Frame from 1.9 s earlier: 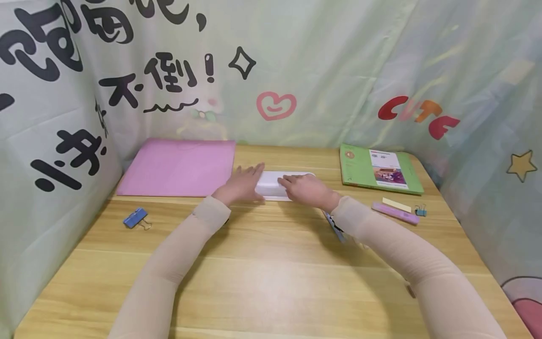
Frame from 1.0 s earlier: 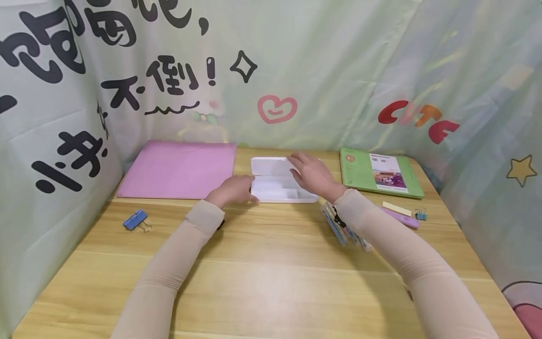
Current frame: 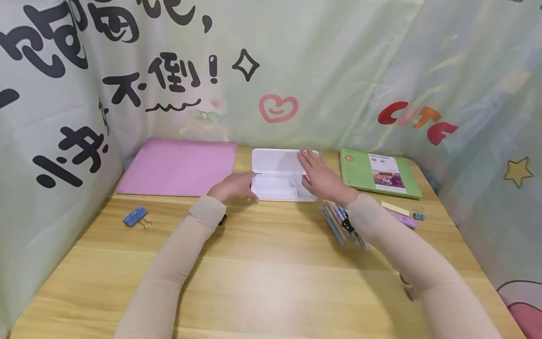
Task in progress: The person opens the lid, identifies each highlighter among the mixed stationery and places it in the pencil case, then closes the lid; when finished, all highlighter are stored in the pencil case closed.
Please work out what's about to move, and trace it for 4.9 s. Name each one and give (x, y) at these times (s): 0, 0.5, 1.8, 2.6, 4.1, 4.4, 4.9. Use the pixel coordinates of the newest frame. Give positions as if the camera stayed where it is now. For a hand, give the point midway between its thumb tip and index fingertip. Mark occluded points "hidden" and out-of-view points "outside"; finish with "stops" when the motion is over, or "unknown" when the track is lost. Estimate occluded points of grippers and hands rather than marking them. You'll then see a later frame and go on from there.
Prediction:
light blue highlighter: (333, 226) (334, 228) (282, 183) (286, 184) stops
pale yellow highlighter: hidden hidden hidden hidden (320, 199) (297, 183) (280, 184)
right hand: (304, 166) (330, 212) (290, 183) (300, 185) (328, 201) (305, 185) (287, 184)

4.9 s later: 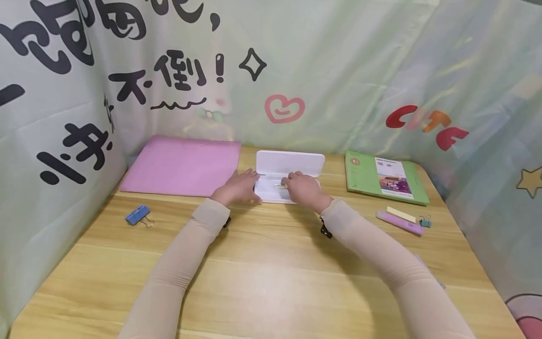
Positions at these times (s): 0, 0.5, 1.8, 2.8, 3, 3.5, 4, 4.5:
pale yellow highlighter: (285, 186) (290, 187) (296, 188) hidden hidden hidden hidden hidden
orange highlighter: hidden hidden (335, 208) (285, 184) (284, 184) (286, 186) (293, 188) (293, 188)
right hand: (292, 186) (301, 187) (347, 217) (295, 185) (295, 186) (298, 187) (333, 200) (356, 218)

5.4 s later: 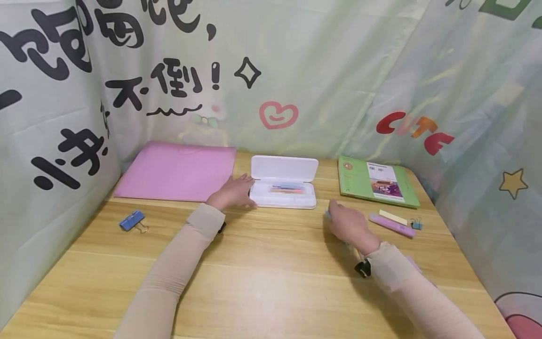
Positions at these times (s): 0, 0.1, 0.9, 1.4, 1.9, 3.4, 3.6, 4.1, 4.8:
blue highlighter: (329, 216) (324, 208) (277, 187) (280, 188) (287, 189) (287, 189) hidden hidden hidden
pale blue-gray highlighter: hidden hidden hidden hidden hidden (301, 191) (290, 187) (281, 188) (289, 187)
right hand: (338, 217) (332, 210) (285, 187) (291, 186) (326, 196) (316, 197) (306, 190) (297, 189) (352, 204)

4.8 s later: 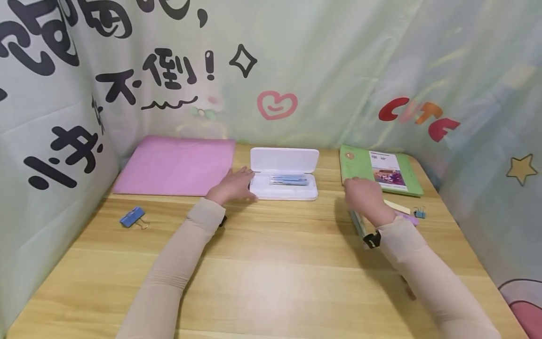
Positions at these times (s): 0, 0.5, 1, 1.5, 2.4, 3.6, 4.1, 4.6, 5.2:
pale green highlighter: (357, 223) (359, 226) (349, 213) (290, 179) (283, 180) (289, 180) (289, 180) hidden hidden
cream yellow highlighter: (364, 224) hidden hidden hidden hidden (360, 223) (329, 192) (285, 175) (281, 178)
right hand: (354, 196) (366, 220) (354, 215) (307, 182) (297, 180) (364, 219) (343, 199) (298, 175) (293, 176)

